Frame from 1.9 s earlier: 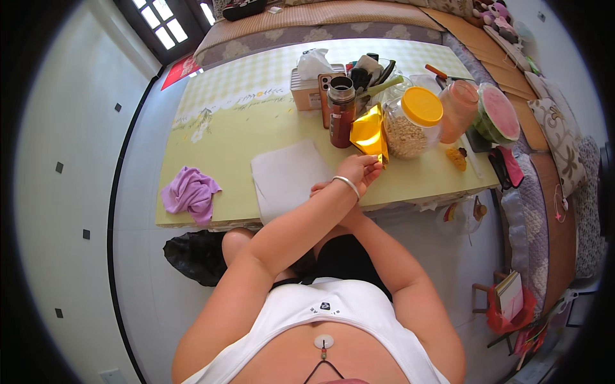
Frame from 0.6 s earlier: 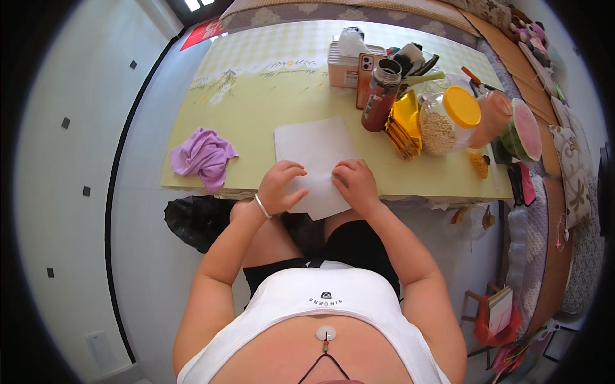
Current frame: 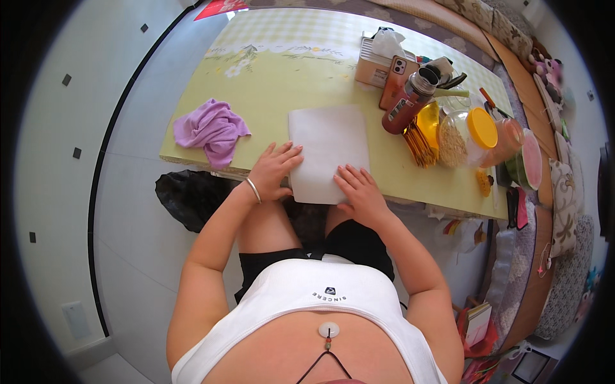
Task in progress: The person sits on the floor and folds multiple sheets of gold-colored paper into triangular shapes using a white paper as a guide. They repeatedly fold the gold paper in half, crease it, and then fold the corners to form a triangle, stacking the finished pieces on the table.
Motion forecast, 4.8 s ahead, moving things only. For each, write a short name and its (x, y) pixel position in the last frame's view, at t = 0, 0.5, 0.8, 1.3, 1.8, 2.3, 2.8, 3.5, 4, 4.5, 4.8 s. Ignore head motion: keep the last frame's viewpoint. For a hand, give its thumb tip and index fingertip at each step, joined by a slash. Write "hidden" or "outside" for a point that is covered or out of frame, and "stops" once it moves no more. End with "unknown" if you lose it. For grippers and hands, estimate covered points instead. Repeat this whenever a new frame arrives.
gold foil sheet with white back: (329, 155) (327, 159) (320, 176) (330, 155) (327, 143) (325, 144) (329, 142) (325, 143) (328, 143) (333, 151) (334, 157)
left hand: (288, 191)/(303, 156) (290, 199)/(308, 160) (297, 185)/(307, 157) (297, 157)/(298, 152) (292, 153)/(287, 158) (292, 155)/(287, 161) (305, 152)/(324, 139) (302, 178)/(298, 144) (295, 139)/(293, 132) (302, 144)/(301, 148) (305, 152)/(297, 157)
right hand: (343, 203)/(336, 177) (346, 194)/(341, 177) (344, 180)/(343, 168) (359, 166)/(361, 155) (356, 147)/(364, 153) (352, 144)/(365, 151) (351, 144)/(366, 147) (348, 168)/(362, 142) (360, 139)/(367, 125) (368, 137)/(367, 144) (369, 147)/(369, 157)

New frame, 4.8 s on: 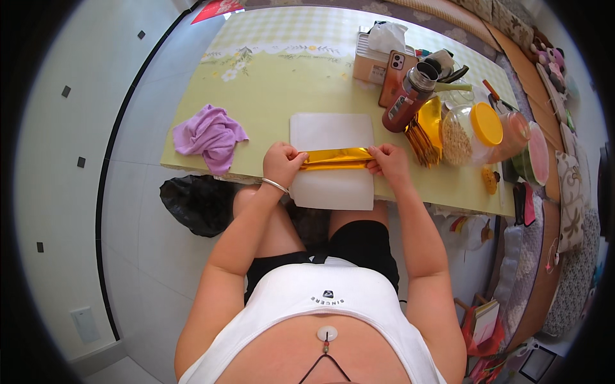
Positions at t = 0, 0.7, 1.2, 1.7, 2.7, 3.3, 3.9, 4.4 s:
gold foil sheet with white back: (335, 158) (337, 162) (336, 162) (333, 164) (328, 150) (318, 158) (325, 147) (325, 164)
left hand: (305, 155)/(297, 160) (310, 157)/(298, 161) (309, 160)/(298, 162) (307, 163)/(298, 162) (313, 168)/(300, 140) (326, 160)/(310, 154) (334, 188)/(335, 173) (324, 205)/(326, 176)
right hand: (370, 147)/(371, 157) (371, 159)/(378, 166) (368, 161)/(373, 158) (331, 191)/(337, 160) (364, 171)/(361, 157) (351, 174)/(346, 162) (366, 184)/(356, 170) (355, 210)/(347, 178)

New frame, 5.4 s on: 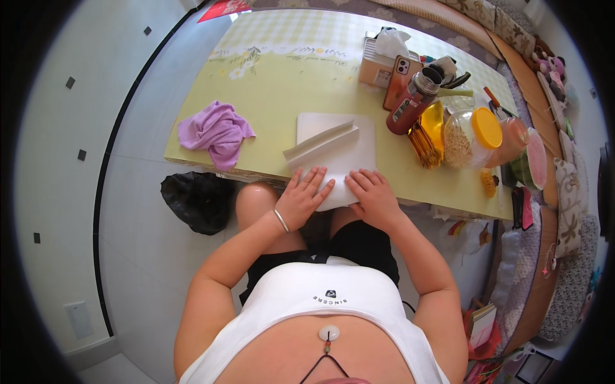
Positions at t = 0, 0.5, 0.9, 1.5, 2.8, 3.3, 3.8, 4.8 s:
gold foil sheet with white back: (329, 163) (332, 170) (333, 171) (331, 166) (332, 162) (332, 165) (336, 156) (330, 148)
left hand: (316, 199)/(332, 178) (319, 208)/(325, 189) (322, 201)/(318, 186) (306, 169)/(299, 169) (336, 203)/(331, 168) (314, 195)/(309, 166) (325, 181)/(333, 157) (339, 173)/(333, 171)
right hand: (354, 205)/(348, 178) (354, 205)/(347, 185) (353, 194)/(355, 188) (351, 159)/(357, 158) (354, 154)/(365, 146) (347, 193)/(355, 158) (342, 185)/(357, 155) (353, 169)/(359, 165)

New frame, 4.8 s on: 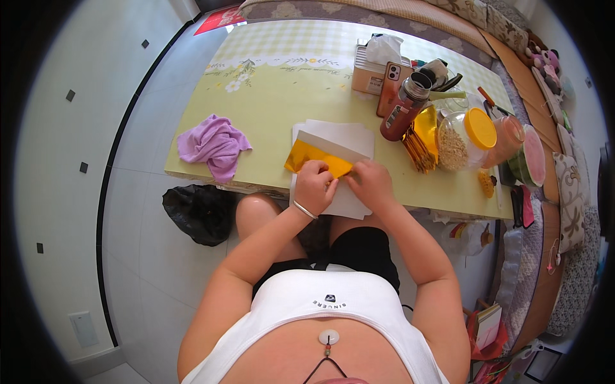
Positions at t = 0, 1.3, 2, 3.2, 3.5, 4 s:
gold foil sheet with white back: (325, 157) (323, 177) (322, 175) (329, 172) stops
left hand: (335, 182)/(329, 180) (289, 189)/(299, 180) (303, 197)/(304, 189) (314, 169)/(302, 168) (303, 184)/(307, 170) (314, 169)/(310, 152)
right hand: (348, 177)/(355, 173) (349, 197)/(340, 187) (326, 198)/(330, 185) (326, 186)/(323, 166) (324, 187)/(323, 168) (350, 164)/(345, 139)

